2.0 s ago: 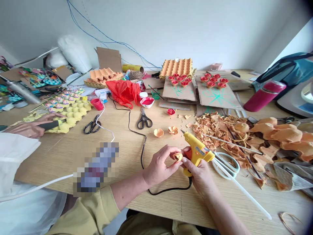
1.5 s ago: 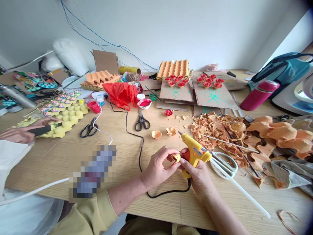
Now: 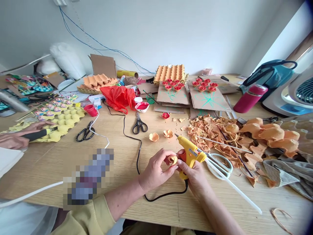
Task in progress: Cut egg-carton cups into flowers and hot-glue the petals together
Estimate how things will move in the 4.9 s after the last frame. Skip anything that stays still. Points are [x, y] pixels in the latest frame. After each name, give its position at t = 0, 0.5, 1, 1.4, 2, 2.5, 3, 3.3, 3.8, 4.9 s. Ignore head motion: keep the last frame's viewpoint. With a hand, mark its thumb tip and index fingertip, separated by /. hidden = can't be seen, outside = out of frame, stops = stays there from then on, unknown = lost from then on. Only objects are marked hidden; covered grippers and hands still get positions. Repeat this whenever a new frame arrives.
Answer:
yellow hot glue gun: [190, 152] [192, 152] [191, 151] [187, 152] [195, 152] [221, 154] [188, 154] [219, 151] [223, 151] [192, 163]
small rolled orange carton bud: [173, 160] [177, 158] [180, 158] [176, 162] [169, 156] [170, 157] [170, 159] [169, 156] [166, 151] [163, 146]
left hand: [174, 164]/[175, 158] [171, 165]/[175, 154] [166, 153]/[169, 154] [175, 165]/[180, 156] [175, 162]/[172, 153] [175, 165]/[172, 154] [176, 166]/[174, 157] [174, 162]/[172, 154] [169, 156]/[168, 150] [166, 150]/[164, 143]
right hand: [179, 160]/[179, 154] [182, 158]/[181, 154] [185, 158]/[182, 154] [181, 159]/[178, 160] [181, 160]/[184, 156] [203, 149]/[208, 151] [175, 162]/[179, 160] [199, 154]/[204, 152] [209, 149]/[211, 149] [181, 166]/[181, 170]

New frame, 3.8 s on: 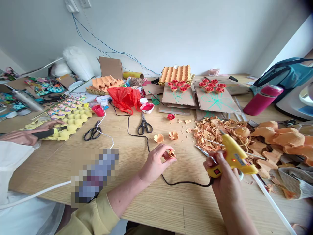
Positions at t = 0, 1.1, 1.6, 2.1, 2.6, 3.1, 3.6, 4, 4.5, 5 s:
yellow hot glue gun: [234, 157] [199, 167] [198, 167] [197, 167] [192, 167] [204, 157] [200, 156] [198, 155] stops
small rolled orange carton bud: [172, 153] [168, 148] [169, 149] [169, 149] [170, 149] [177, 157] [181, 163] stops
left hand: [175, 159]/[174, 152] [171, 153]/[170, 145] [172, 154]/[172, 144] [171, 153]/[172, 146] [171, 153]/[172, 146] [178, 161]/[177, 156] [183, 166]/[184, 160] [184, 168]/[184, 161] stops
right hand: [218, 153]/[220, 154] [187, 170]/[187, 174] [186, 169]/[186, 173] [186, 170]/[186, 173] [185, 167]/[191, 177] [191, 160]/[192, 165] [186, 163]/[188, 161] stops

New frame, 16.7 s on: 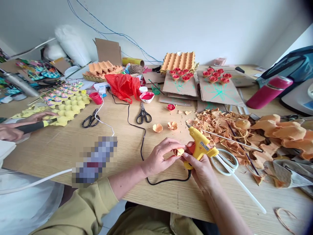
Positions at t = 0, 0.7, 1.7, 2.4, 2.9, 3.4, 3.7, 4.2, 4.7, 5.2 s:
yellow hot glue gun: [201, 144] [196, 145] [204, 144] [225, 141] [216, 132] [203, 138] [203, 139] [211, 137] [211, 138] [239, 135]
small rolled orange carton bud: [179, 151] [180, 152] [171, 139] [149, 119] [146, 116] [165, 140] [163, 139] [160, 137] [157, 136] [157, 136]
left hand: [180, 156]/[186, 149] [181, 157]/[182, 150] [173, 142]/[172, 137] [150, 123]/[149, 117] [148, 122]/[146, 115] [164, 143]/[168, 140] [164, 142]/[166, 138] [161, 139]/[164, 137] [187, 151]/[193, 138] [191, 110]/[189, 111]
right hand: [184, 153]/[188, 146] [184, 151]/[185, 148] [189, 151]/[192, 146] [203, 143]/[207, 141] [196, 137]/[199, 136] [194, 143]/[193, 143] [194, 144]/[192, 144] [200, 141]/[199, 141] [200, 143]/[198, 143] [222, 134]/[221, 135]

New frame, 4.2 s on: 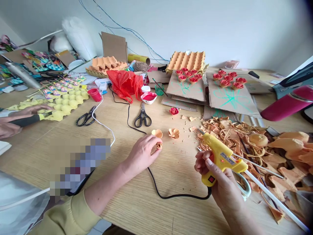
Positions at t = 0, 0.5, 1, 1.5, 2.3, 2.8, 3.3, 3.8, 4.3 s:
yellow hot glue gun: [221, 157] [222, 159] [262, 161] [258, 167] [216, 158] [203, 157] stops
orange egg-carton petal cup: [157, 133] [157, 133] [157, 133] [157, 133] [178, 160] [180, 166] [185, 168] [186, 167] [185, 165]
left hand: [159, 148]/[163, 146] [189, 170]/[198, 154] [197, 119]/[196, 119] [173, 123]/[172, 117] [180, 171]/[186, 155] [183, 177]/[187, 159] [184, 176]/[188, 161] [184, 176]/[188, 158] [187, 177]/[186, 158]
right hand: [207, 159]/[205, 158] [207, 164]/[205, 162] [237, 156]/[235, 156] [230, 162]/[228, 163] [198, 161]/[199, 163] [185, 163]/[192, 164] [189, 159]/[193, 162] [190, 159]/[195, 160] [190, 160]/[194, 158]

